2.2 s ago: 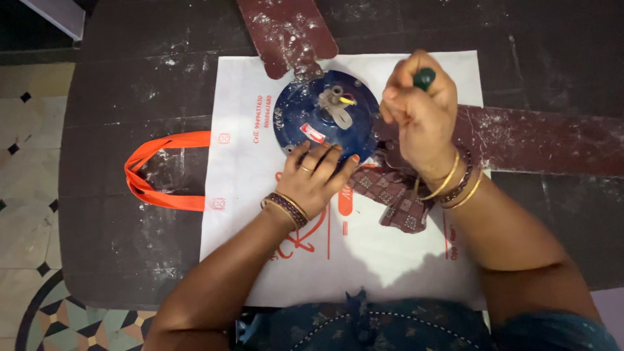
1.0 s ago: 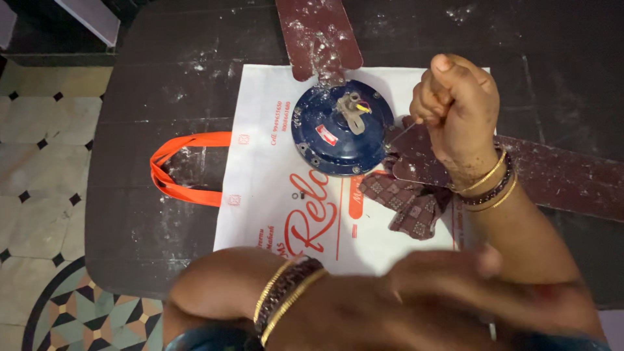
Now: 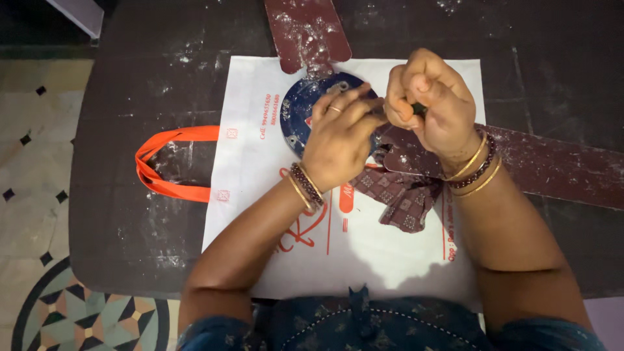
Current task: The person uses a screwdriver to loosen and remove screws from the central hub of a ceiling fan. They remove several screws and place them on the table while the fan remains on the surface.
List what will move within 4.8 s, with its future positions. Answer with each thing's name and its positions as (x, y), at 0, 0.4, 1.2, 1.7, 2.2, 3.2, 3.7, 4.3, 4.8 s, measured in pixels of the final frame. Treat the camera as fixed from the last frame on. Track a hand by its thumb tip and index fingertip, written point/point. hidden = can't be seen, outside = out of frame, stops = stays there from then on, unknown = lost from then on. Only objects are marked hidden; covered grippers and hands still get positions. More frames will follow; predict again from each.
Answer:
green-handled screwdriver: (414, 110) (394, 114) (395, 114) (395, 110) (393, 114) (389, 108) (398, 110) (393, 112) (389, 117)
left hand: (364, 132)/(385, 119) (381, 136)/(381, 128) (368, 144)/(379, 122) (376, 133)/(382, 123) (375, 133)/(379, 129) (374, 131)/(375, 124) (376, 134)/(379, 126) (380, 136)/(374, 128) (376, 136)/(380, 129)
right hand: (423, 75)/(417, 97) (394, 82)/(398, 86) (420, 123)/(399, 115) (404, 101)/(396, 95) (437, 58)/(419, 98) (391, 84)/(416, 77) (424, 92)/(402, 75) (407, 102)/(399, 78) (392, 118)/(406, 68)

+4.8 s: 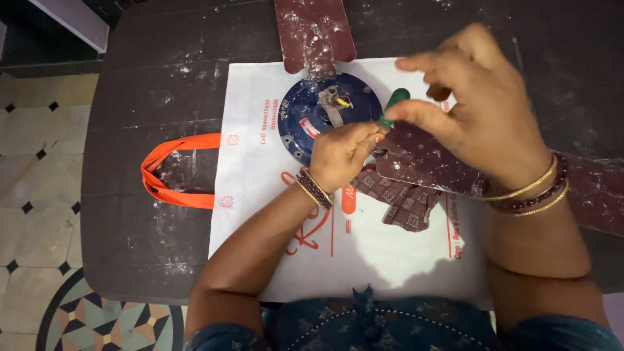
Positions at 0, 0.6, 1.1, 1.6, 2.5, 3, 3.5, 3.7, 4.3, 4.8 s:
green-handled screwdriver: (389, 117) (393, 117) (392, 112) (391, 111) (395, 103) (400, 109) stops
left hand: (378, 136)/(381, 128) (381, 135)/(378, 128) (384, 137)/(381, 127) (382, 135)/(382, 122) (385, 137)/(375, 135) (377, 144)/(387, 112) (374, 147)/(387, 116) (373, 143)/(387, 115) (371, 145)/(389, 113) (367, 147)/(388, 114)
right hand: (392, 118)/(404, 66) (390, 132)/(382, 93) (402, 108)/(391, 77) (394, 106)/(385, 75) (378, 125)/(379, 85) (416, 101)/(403, 72) (421, 97)/(409, 67) (419, 99)/(409, 73) (422, 94)/(404, 72) (427, 99)/(409, 75)

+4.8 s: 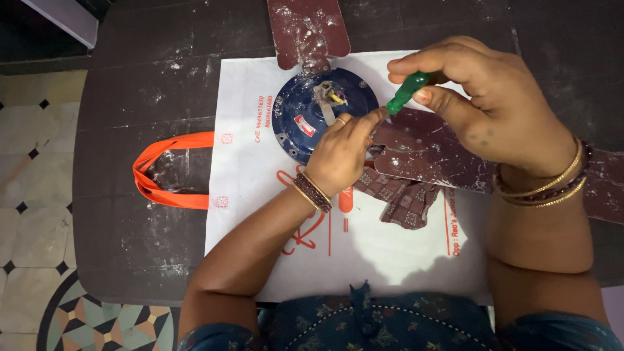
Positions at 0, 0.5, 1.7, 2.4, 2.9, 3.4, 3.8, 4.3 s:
green-handled screwdriver: (396, 104) (396, 103) (390, 99) (403, 108) (429, 82) (425, 68) (419, 75) (402, 85)
small dark screws and washers: hidden hidden hidden hidden hidden (289, 192) (302, 193) (260, 156)
left hand: (361, 142)/(381, 108) (362, 140)/(380, 109) (368, 141)/(376, 111) (373, 143)/(380, 111) (364, 138)/(368, 109) (286, 173)/(288, 161) (290, 208)/(305, 191) (261, 169)/(264, 162)
right hand: (419, 92)/(401, 68) (415, 86)/(396, 66) (383, 83)/(393, 47) (384, 86)/(386, 48) (438, 70)/(474, 29) (456, 69)/(446, 66) (444, 70)/(444, 49) (427, 78)/(432, 57)

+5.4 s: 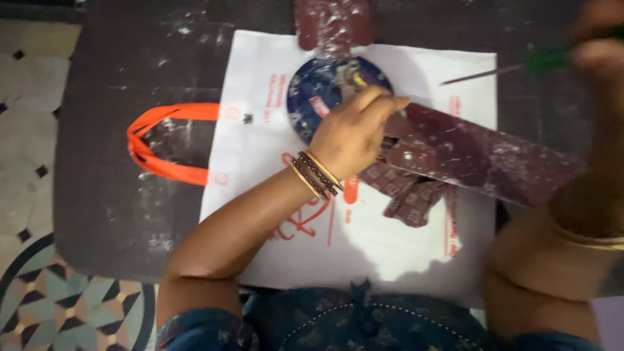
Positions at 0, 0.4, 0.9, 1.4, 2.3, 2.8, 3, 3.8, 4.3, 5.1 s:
green-handled screwdriver: (538, 62) (462, 67) (448, 63) (445, 62) (448, 61) (440, 64) (436, 66) (436, 73) (427, 70) (427, 65)
left hand: (385, 121)/(406, 98) (383, 141)/(389, 123) (387, 139)/(392, 120) (386, 137)/(391, 121) (388, 136)/(391, 120) (388, 143)/(402, 120) (393, 143)/(400, 119) (391, 142)/(406, 113) (394, 115)/(404, 83) (420, 92)/(415, 74)
right hand: (528, 65)/(549, 40) (483, 46)/(500, 25) (456, 40)/(480, 22) (452, 35)/(472, 15) (456, 31)/(477, 17) (444, 31)/(459, 22) (440, 40)/(449, 28) (444, 58)/(459, 35) (438, 55)/(448, 29) (418, 73)/(427, 43)

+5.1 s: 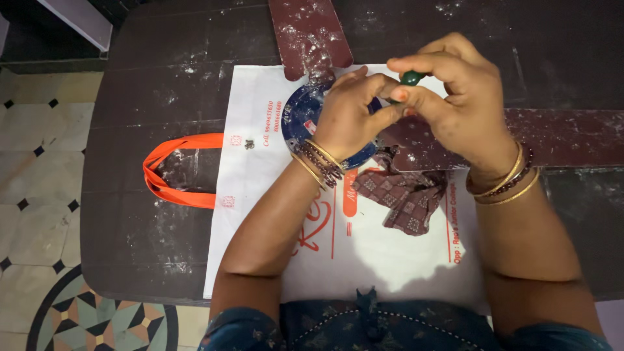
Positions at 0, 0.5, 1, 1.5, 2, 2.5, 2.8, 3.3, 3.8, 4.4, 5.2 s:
left hand: (402, 109)/(395, 94) (396, 101)/(395, 90) (401, 99)/(393, 91) (404, 98)/(403, 83) (404, 98)/(401, 70) (405, 102)/(392, 86) (404, 97)/(395, 87) (404, 99)/(403, 83) (405, 98)/(406, 76) (403, 94)/(406, 73) (403, 101)/(399, 88)
right hand: (396, 93)/(400, 67) (392, 82)/(405, 54) (405, 81)/(409, 52) (412, 77)/(415, 50) (407, 73)/(412, 47) (396, 77)/(407, 47) (412, 75)/(415, 45) (409, 84)/(412, 54) (415, 73)/(419, 41) (417, 69)/(420, 44) (409, 83)/(419, 54)

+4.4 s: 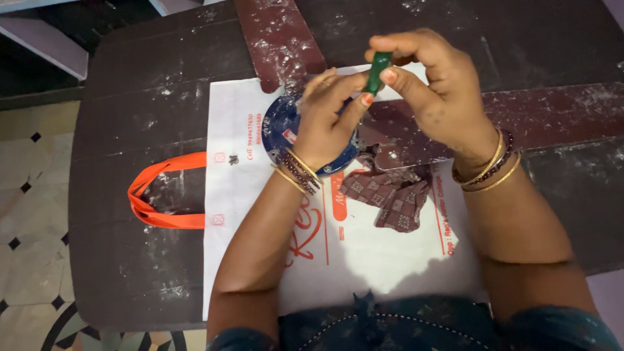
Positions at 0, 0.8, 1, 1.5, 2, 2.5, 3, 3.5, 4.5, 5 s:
green-handled screwdriver: (375, 82) (378, 81) (377, 87) (371, 87) (373, 91) (348, 69) (351, 68) (371, 112) stops
maroon fan blade: (522, 119) (522, 119) (522, 119) (522, 119) (522, 119) (522, 119) (522, 119) (522, 119) (557, 113) (580, 104)
small metal screw: hidden hidden hidden hidden hidden hidden (363, 123) (396, 108) hidden hidden
left hand: (373, 96)/(373, 76) (375, 102)/(369, 91) (381, 108)/(367, 76) (373, 102)/(362, 89) (378, 107)/(363, 99) (352, 82)/(350, 82) (356, 79)/(349, 84) (388, 119)/(380, 118) (373, 115)/(360, 100) (376, 119)/(363, 106)
right hand: (381, 72)/(380, 47) (375, 86)/(381, 57) (376, 80)/(380, 57) (368, 94)/(374, 59) (387, 85)/(370, 63) (376, 98)/(367, 85) (373, 128)/(364, 120) (404, 116)/(395, 102) (423, 108)/(422, 87) (493, 204)/(492, 195)

